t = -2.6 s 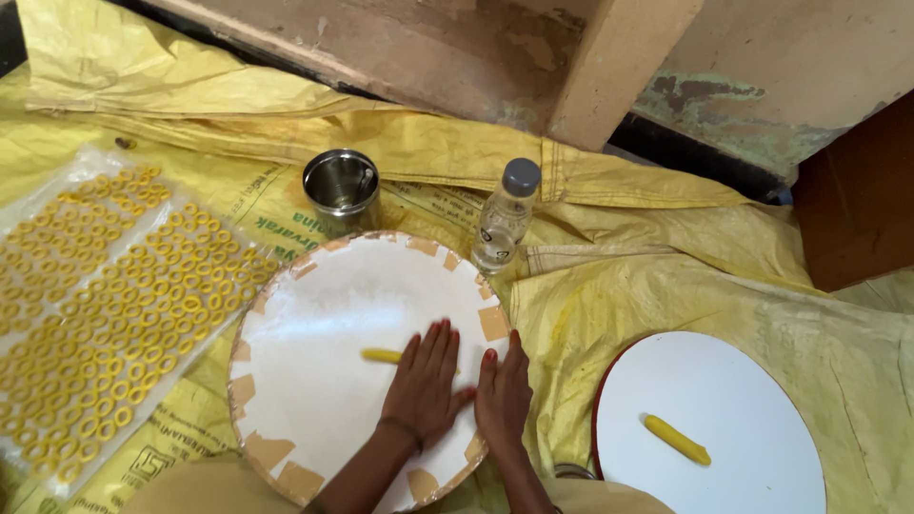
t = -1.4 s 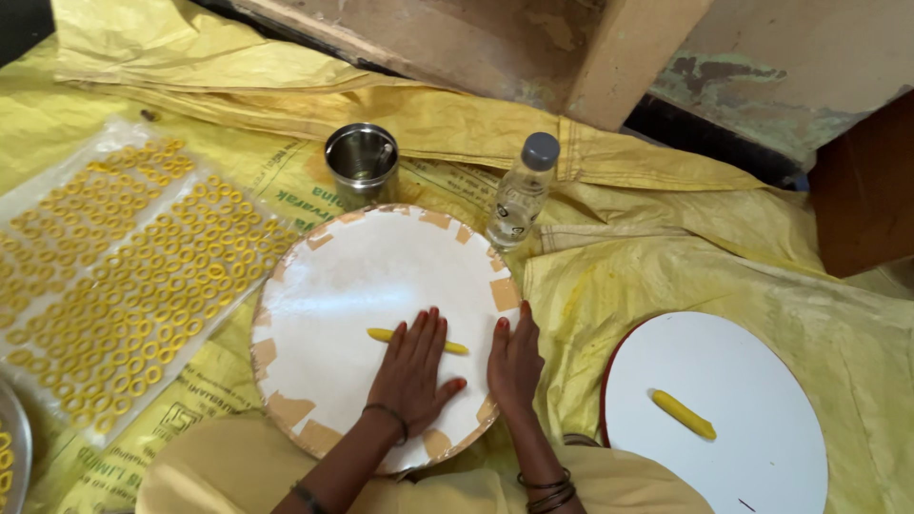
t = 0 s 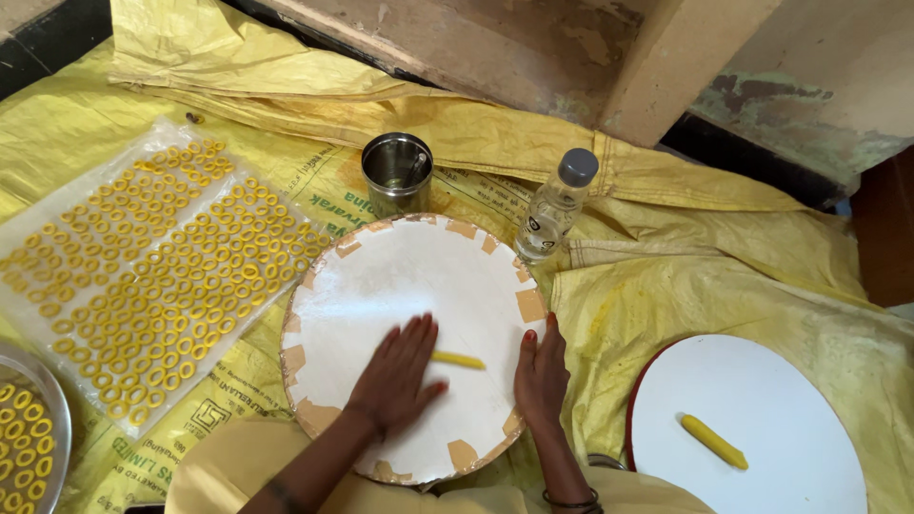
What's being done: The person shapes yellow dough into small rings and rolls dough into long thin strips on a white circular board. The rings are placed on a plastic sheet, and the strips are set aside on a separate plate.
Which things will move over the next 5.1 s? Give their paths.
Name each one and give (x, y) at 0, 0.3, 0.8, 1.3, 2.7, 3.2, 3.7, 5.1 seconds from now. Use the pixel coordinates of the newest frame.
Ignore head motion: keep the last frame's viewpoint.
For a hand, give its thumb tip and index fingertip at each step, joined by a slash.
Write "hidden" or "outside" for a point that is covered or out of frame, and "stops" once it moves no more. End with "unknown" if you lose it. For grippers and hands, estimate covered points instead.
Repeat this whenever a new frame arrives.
yellow dough strip: (433, 356) (436, 300) (429, 364) (441, 307) (428, 309) (430, 332) (432, 330) (438, 306)
left hand: (445, 382)/(429, 323) (460, 258)/(429, 214) (453, 401)/(439, 340) (481, 272)/(448, 227) (481, 273)/(444, 233) (486, 343)/(490, 297) (504, 329)/(482, 285) (522, 283)/(493, 237)
right hand: (530, 333)/(552, 315) (533, 341)/(555, 323) (529, 337)/(555, 319) (524, 343)/(554, 323) (576, 316)/(559, 327) (538, 315)/(533, 314) stops

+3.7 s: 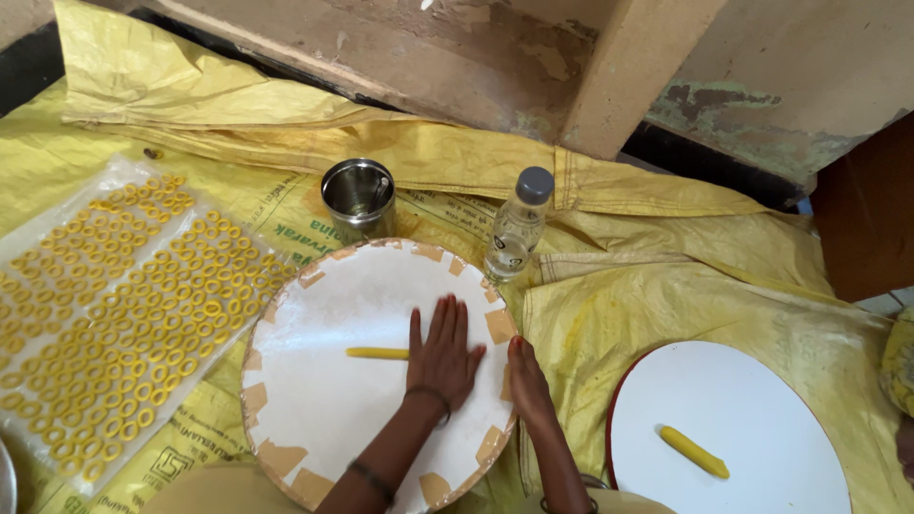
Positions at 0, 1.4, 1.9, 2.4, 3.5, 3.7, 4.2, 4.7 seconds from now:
yellow dough strip: (408, 354) (413, 329) (411, 346) (409, 368) (416, 395) (420, 368) (422, 310) (415, 373)
left hand: (481, 348)/(458, 304) (497, 300)/(466, 255) (496, 345)/(469, 296) (449, 380)/(428, 327) (468, 447)/(451, 380) (473, 379)/(450, 324) (446, 285)/(414, 243) (423, 429)/(402, 365)
right hand: (515, 336)/(515, 333) (514, 335)/(515, 332) (527, 319)/(527, 303) outside (510, 335)/(515, 336) stops

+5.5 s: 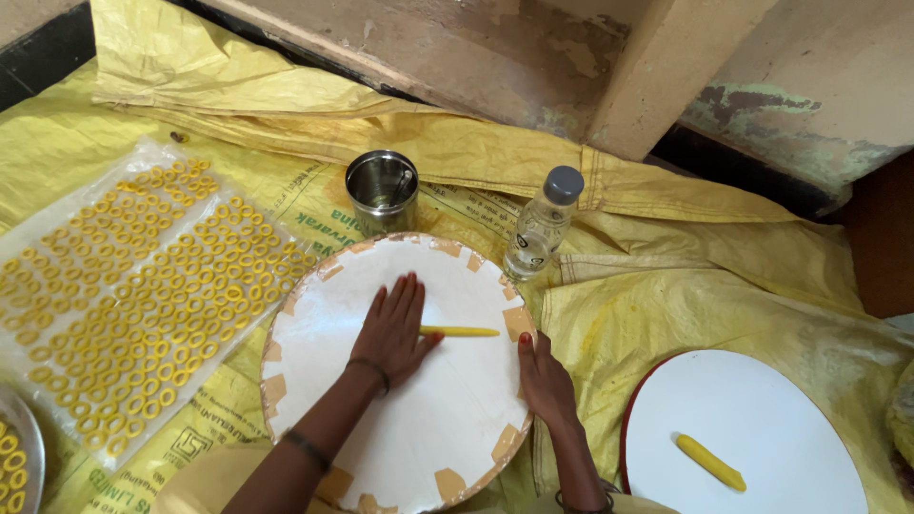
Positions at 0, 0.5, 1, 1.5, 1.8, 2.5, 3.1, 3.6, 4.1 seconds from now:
yellow dough strip: (431, 331) (428, 362) (435, 311) (418, 384) (429, 334) (415, 370) (421, 316) (414, 374) (419, 331)
left hand: (441, 334)/(416, 282) (430, 390)/(405, 332) (447, 277)/(415, 232) (412, 437)/(389, 372) (424, 325)/(400, 278) (418, 408)/(396, 345) (472, 286)/(444, 242) (467, 424)/(444, 361) (487, 309)/(456, 264)
right hand: (526, 338)/(535, 333) (526, 333)/(536, 329) (530, 340)/(538, 333) (528, 333)/(536, 327) (529, 337)/(536, 330) (525, 331)/(531, 324) (527, 336)/(532, 331) (529, 322)/(529, 317) (561, 323)/(553, 319)

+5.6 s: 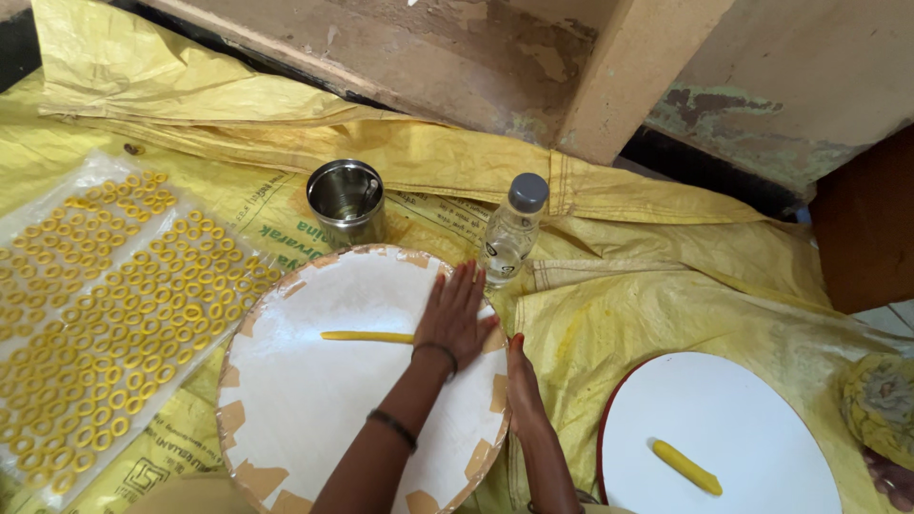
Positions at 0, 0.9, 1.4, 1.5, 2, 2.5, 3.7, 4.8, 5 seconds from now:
yellow dough strip: (400, 338) (404, 337) (395, 385) (392, 400) (408, 332) (402, 373) (402, 379) (401, 373) (399, 397)
left hand: (497, 316)/(476, 269) (498, 297)/(473, 254) (449, 423)/(430, 362) (445, 453)/(425, 386) (465, 288)/(439, 244) (421, 391)/(403, 336) (423, 403)/(399, 344) (400, 386)/(374, 330) (389, 431)/(369, 366)
right hand: (520, 337)/(500, 340) (523, 334)/(500, 334) (523, 329)/(497, 328) (523, 330)/(496, 329) (526, 336)/(501, 340) (524, 327)/(502, 326) (526, 323)/(508, 323) (529, 322)/(519, 323) (529, 320)/(519, 325)

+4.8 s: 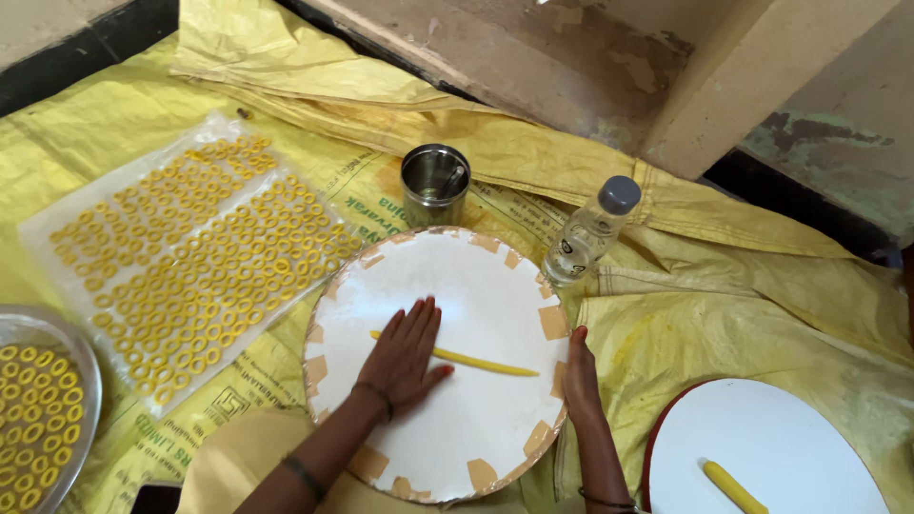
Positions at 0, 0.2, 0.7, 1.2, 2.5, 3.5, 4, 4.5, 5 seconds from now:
yellow dough strip: (453, 356) (450, 377) (457, 307) (435, 365) (431, 367) (429, 373) (440, 334) (440, 352) (440, 355)
left hand: (451, 367)/(433, 311) (438, 407)/(425, 343) (461, 259)/(437, 212) (419, 385)/(409, 325) (499, 403)/(484, 339) (515, 429)/(502, 363) (545, 333)/(522, 277) (538, 386)/(536, 332) (543, 393)/(536, 333)
right hand: (583, 326)/(568, 327) (583, 325)/(568, 330) (586, 338)/(569, 347) (578, 322)/(563, 332) (572, 324)/(551, 335) (570, 324)/(547, 331) (570, 330)/(556, 338) (571, 326)/(546, 338) (572, 327)/(560, 336)

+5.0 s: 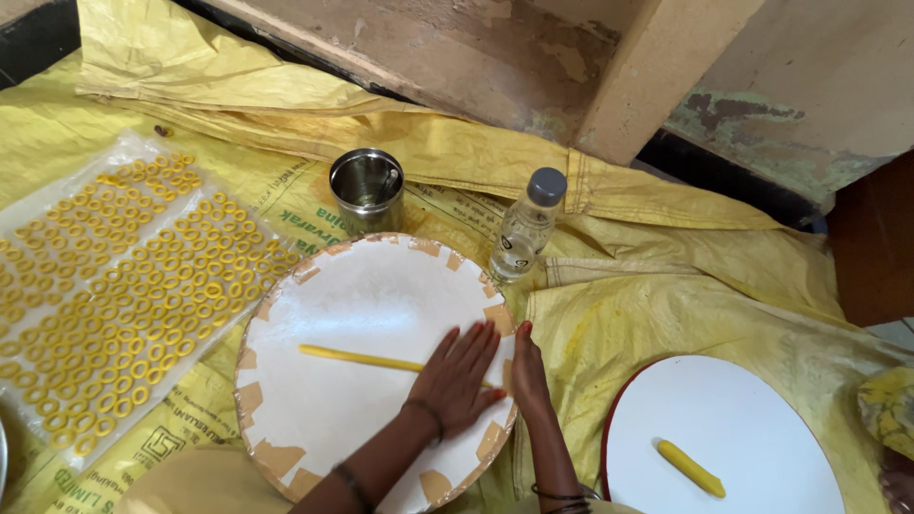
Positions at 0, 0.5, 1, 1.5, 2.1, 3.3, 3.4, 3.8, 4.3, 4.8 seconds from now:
yellow dough strip: (396, 364) (405, 326) (387, 387) (416, 325) (402, 369) (396, 386) (396, 387) (414, 326) (399, 380) (417, 327)
left hand: (503, 391)/(492, 331) (472, 304)/(450, 254) (439, 444)/(425, 376) (483, 297)/(454, 247) (462, 400)/(433, 340) (426, 417)/(405, 350) (424, 419)/(405, 354) (445, 278)/(413, 232) (381, 395)/(362, 336) (413, 278)/(387, 230)

